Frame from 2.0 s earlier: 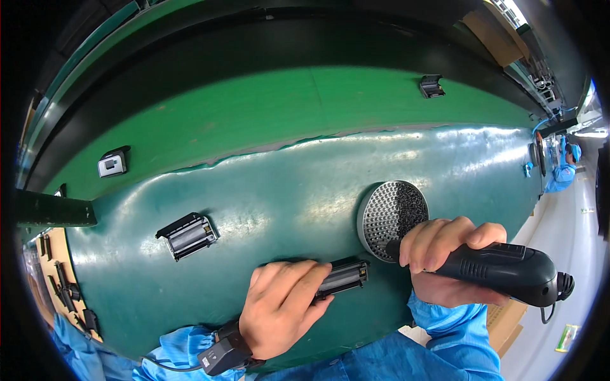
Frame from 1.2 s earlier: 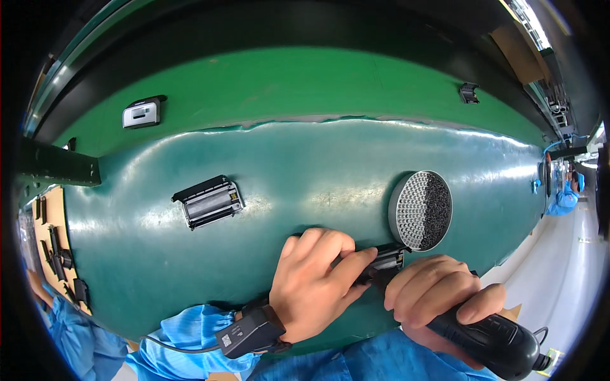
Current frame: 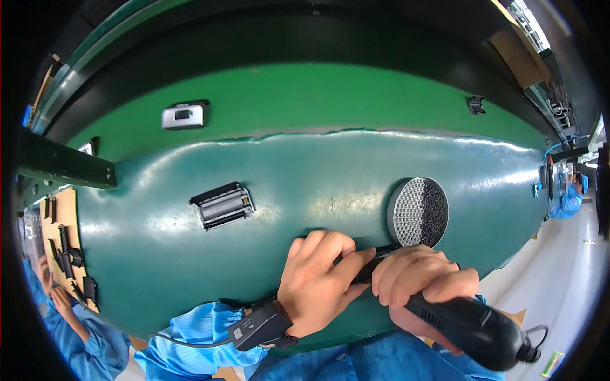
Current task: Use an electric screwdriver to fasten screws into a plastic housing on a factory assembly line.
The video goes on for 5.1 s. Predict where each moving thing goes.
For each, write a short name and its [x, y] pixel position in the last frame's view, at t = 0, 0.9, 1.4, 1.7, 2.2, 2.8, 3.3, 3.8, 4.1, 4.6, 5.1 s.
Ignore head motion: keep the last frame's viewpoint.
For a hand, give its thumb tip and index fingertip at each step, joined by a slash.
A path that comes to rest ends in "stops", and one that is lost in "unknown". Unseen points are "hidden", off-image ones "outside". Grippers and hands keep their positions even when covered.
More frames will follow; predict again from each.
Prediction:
black electric screwdriver: [457, 322] [510, 265] [505, 260] [514, 284] [465, 320] [453, 354] [527, 242] [523, 218] [508, 251] [502, 241] [529, 261]
black and white plastic housing: [370, 260] [373, 258] [372, 259] [369, 261] [369, 262] [381, 261] [376, 277] [446, 86] stops
black and white plastic housing: [184, 115] [184, 115] [184, 115] [184, 115] [184, 115] [184, 115] [184, 115] [253, 101] [293, 97] [304, 89] [354, 258]
left hand: [359, 287]/[369, 256] [342, 284]/[348, 255] [345, 284]/[353, 254] [352, 286]/[359, 251] [352, 290]/[368, 250] [362, 282]/[377, 250] [349, 279]/[351, 246] [328, 77]/[311, 50] [286, 112]/[270, 97] [312, 90]/[302, 68] [356, 289]/[374, 269]
right hand: [452, 364]/[433, 295] [512, 304]/[497, 237] [512, 296]/[491, 230] [527, 323]/[520, 265] [475, 356]/[451, 295] [409, 348]/[411, 326] [540, 276]/[530, 214] [538, 244]/[517, 189] [511, 285]/[481, 226] [509, 273]/[466, 218] [535, 287]/[520, 243]

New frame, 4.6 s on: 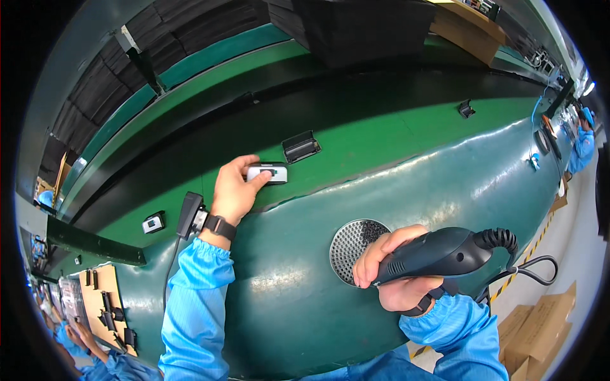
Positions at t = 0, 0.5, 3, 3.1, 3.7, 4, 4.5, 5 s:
black electric screwdriver: [431, 255] [472, 268] [430, 288] [430, 288] [411, 324] [390, 329] [384, 332] [440, 295]
black and white plastic housing: [266, 173] [314, 295] [320, 295] stops
left hand: [267, 175]/[259, 159] [326, 321]/[336, 303] [319, 323]/[323, 296] [319, 323]/[322, 295] stops
right hand: [443, 286]/[387, 245] [495, 292]/[449, 252] [450, 324]/[411, 265] [449, 325]/[410, 265] [428, 356]/[414, 302] [392, 368]/[381, 310] [365, 339]/[372, 307] [463, 331]/[432, 271]

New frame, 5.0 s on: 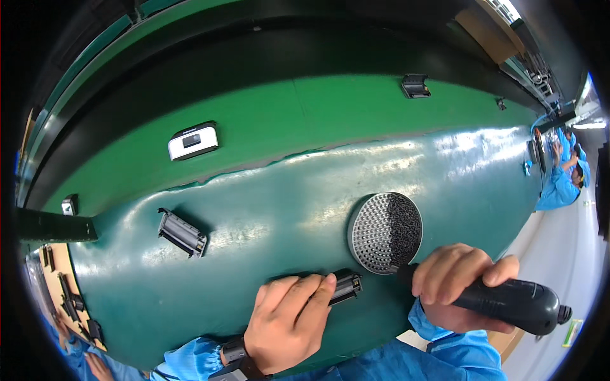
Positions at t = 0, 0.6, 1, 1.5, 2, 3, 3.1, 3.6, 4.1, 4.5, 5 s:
black electric screwdriver: [494, 298] [484, 295] [485, 324] [418, 364] [407, 364] [493, 300] [493, 312] [486, 305] [484, 296] [448, 361] [405, 378]
black and white plastic housing: [330, 289] [336, 279] [311, 290] [297, 296] [295, 298] [321, 311] [335, 298] [350, 274] [306, 309] [294, 307] [296, 302]
right hand: [508, 333]/[493, 274] [494, 335]/[471, 265] [494, 357]/[490, 308] outside/[393, 348] outside/[396, 344] [507, 334]/[488, 277] [499, 341]/[486, 283] [484, 339]/[470, 280] [502, 333]/[477, 270] outside/[455, 337] outside/[390, 356]

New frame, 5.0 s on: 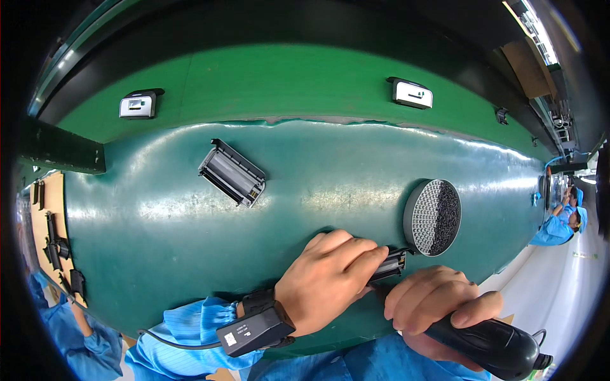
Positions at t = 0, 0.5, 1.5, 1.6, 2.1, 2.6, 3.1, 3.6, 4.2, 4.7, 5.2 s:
black electric screwdriver: [472, 340] [465, 341] [536, 221] [535, 221] [536, 243] [519, 249] [521, 250] [503, 306] [494, 321] [526, 260] [521, 254]
black and white plastic housing: [379, 265] [385, 265] [451, 45] stops
black and white plastic housing: [411, 93] [411, 93] [436, 101] [439, 95] [434, 251] [404, 244] [399, 246] [390, 249] [396, 250] stops
left hand: [356, 292]/[386, 249] [361, 286]/[385, 245] [413, 98]/[396, 68] [418, 94]/[405, 64] [361, 278]/[382, 256] [365, 288]/[375, 258] [356, 281]/[376, 260] [351, 283]/[376, 263] [353, 280]/[375, 260] [353, 279]/[375, 261] [358, 279]/[377, 259]
right hand: [472, 375]/[466, 317] [467, 374]/[446, 313] [547, 247]/[534, 197] [546, 246]/[533, 194] [543, 276]/[535, 212] [528, 285]/[514, 223] [530, 286]/[518, 222] [505, 340]/[500, 286] [454, 318]/[474, 298] [531, 299]/[527, 230] [525, 294]/[515, 222]

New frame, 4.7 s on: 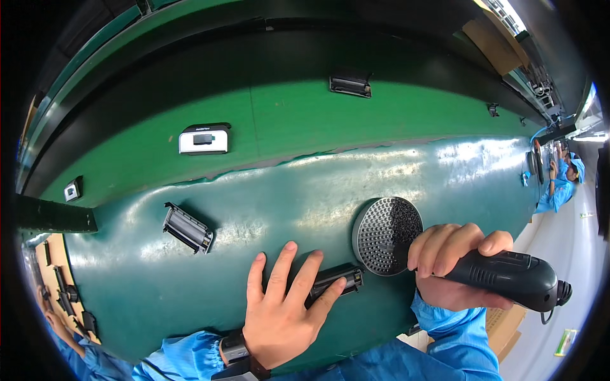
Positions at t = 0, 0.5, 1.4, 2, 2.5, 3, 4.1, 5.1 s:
black electric screwdriver: [496, 274] [486, 269] [461, 328] [481, 314] [489, 257] [494, 276] [416, 344] [490, 242]
left hand: [321, 303]/[338, 286] [324, 303]/[340, 283] [324, 304]/[341, 286] [322, 304]/[340, 285] [328, 307]/[326, 267] [326, 300]/[326, 271] [329, 301]/[332, 271] [320, 307]/[322, 275]
right hand: [508, 314]/[492, 242] [498, 311]/[474, 236] [455, 359]/[447, 305] [479, 348]/[468, 292] [506, 297]/[484, 222] [511, 319]/[499, 247] [431, 377]/[396, 320] [513, 278]/[485, 211]

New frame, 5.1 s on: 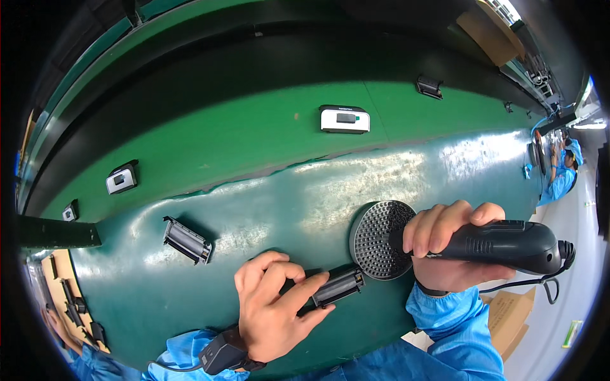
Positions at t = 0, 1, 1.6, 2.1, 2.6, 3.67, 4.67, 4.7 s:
black electric screwdriver: [491, 245] [488, 260] [429, 353] [399, 374] [506, 289] [502, 191] [477, 242] [476, 243]
black and white plastic housing: [333, 287] [334, 289] [337, 286] [340, 285] [330, 289] [380, 91] stops
black and white plastic housing: [344, 119] [344, 119] [344, 119] [344, 119] [344, 119] [299, 142] hidden hidden
black and white plastic housing: [121, 178] [121, 178] [121, 178] [121, 178] [121, 178] [121, 178] [217, 132] [214, 133]
left hand: [322, 312]/[322, 281] [326, 314]/[328, 280] [327, 309]/[335, 276] [328, 308]/[336, 277] [321, 288]/[319, 254] [300, 155]/[288, 118] [223, 137]/[207, 116] [222, 137]/[209, 113]
right hand: [514, 280]/[484, 213] [507, 294]/[476, 220] outside/[420, 330] outside/[374, 346] [518, 318]/[493, 259] [525, 205]/[500, 167] [496, 274]/[450, 215] [497, 274]/[450, 215]

